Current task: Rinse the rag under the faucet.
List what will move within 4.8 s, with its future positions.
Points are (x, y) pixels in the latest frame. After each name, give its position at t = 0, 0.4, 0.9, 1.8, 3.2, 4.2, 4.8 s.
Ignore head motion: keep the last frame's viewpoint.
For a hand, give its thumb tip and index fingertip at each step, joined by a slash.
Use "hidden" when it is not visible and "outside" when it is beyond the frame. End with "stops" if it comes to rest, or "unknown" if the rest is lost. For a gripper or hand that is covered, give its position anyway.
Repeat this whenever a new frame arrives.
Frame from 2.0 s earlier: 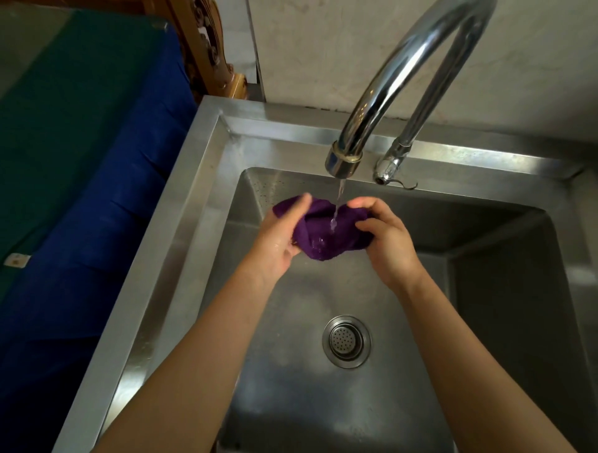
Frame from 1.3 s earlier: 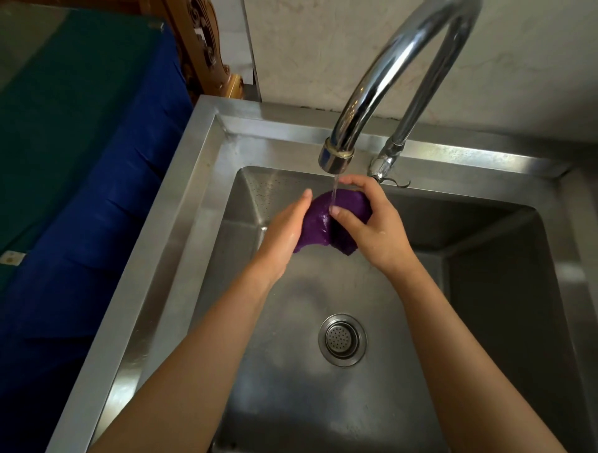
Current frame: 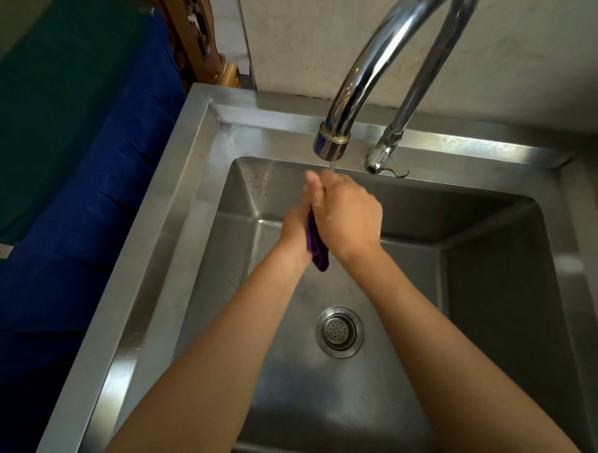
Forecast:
purple rag: (317, 243) (318, 222) (323, 226) (328, 223) (333, 214) (323, 223) (344, 206)
left hand: (312, 196)/(331, 214) (303, 171)/(318, 195) (298, 177)/(310, 214) (318, 204)/(316, 198) (294, 181)/(335, 206) (320, 177)/(338, 206) (335, 172)/(336, 192)
right hand: (307, 171)/(319, 188) (321, 178)/(333, 194) (345, 183)/(327, 196) (349, 205)/(339, 189) (330, 206)/(323, 190) (322, 174)/(332, 188) (379, 154)/(364, 168)

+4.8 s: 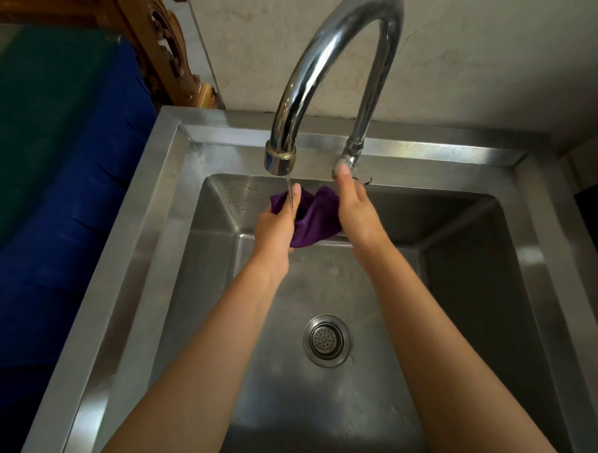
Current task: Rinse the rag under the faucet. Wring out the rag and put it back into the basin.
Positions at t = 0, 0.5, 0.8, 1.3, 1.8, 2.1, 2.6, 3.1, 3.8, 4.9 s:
purple rag: (313, 216) (310, 223) (309, 225) (304, 237) (301, 265) (295, 279) (301, 263) (295, 260) (307, 249) (292, 240)
chrome faucet lever handle: (365, 182) (354, 179) (353, 181) (364, 185) stops
left hand: (301, 183)/(304, 202) (294, 198)/(302, 205) (295, 202)/(301, 208) (296, 228)/(299, 223) (278, 223)/(310, 240) (263, 219)/(289, 257) (276, 221)/(287, 243) (266, 219)/(288, 242) (299, 212)/(299, 232) (265, 197)/(281, 228)
right hand: (340, 164)/(331, 177) (360, 165)/(350, 191) (363, 171)/(354, 188) (324, 212)/(319, 224) (282, 275)/(286, 223) (297, 248)/(305, 261) (297, 221)/(298, 234) (283, 236)/(297, 244) (311, 223)/(308, 252) (304, 206)/(307, 237)

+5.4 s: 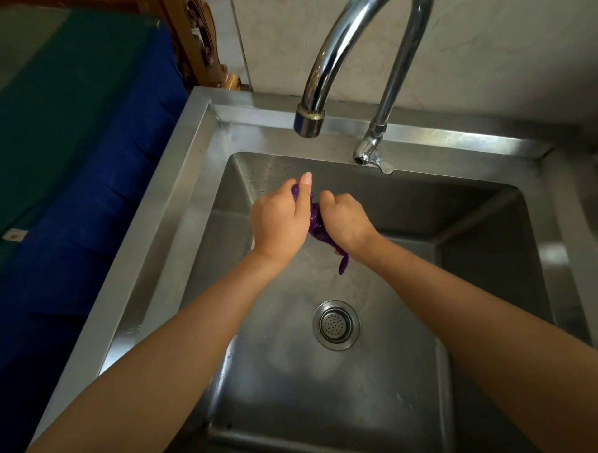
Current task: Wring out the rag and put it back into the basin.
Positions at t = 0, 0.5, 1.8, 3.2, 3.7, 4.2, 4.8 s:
purple rag: (317, 224) (307, 221) (321, 233) (338, 232) (344, 244) (358, 259) (477, 265)
left hand: (304, 173)/(300, 202) (291, 197)/(289, 212) (314, 177)/(304, 206) (347, 172)/(347, 212) (335, 184)/(344, 217) (342, 210)/(352, 247) (485, 234)/(485, 225)
right hand: (326, 192)/(327, 219) (300, 237)/(302, 184) (323, 196)/(323, 223) (326, 258)/(351, 264) (331, 240)/(332, 254) (374, 223)/(369, 250) (498, 249)/(478, 263)

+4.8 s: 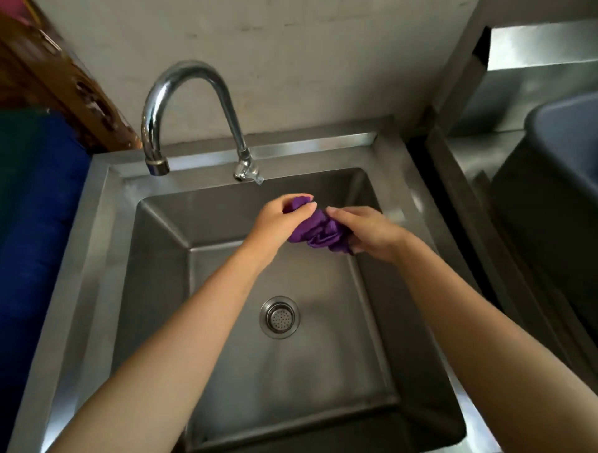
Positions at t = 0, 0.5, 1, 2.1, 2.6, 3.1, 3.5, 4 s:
purple rag: (318, 227) (346, 211) (396, 191) outside outside outside outside (579, 238)
left hand: (314, 205)/(314, 200) (341, 153)/(331, 187) (386, 132)/(391, 156) unknown
right hand: (324, 212)/(319, 226) (379, 234)/(382, 212) (424, 190)/(433, 193) unknown

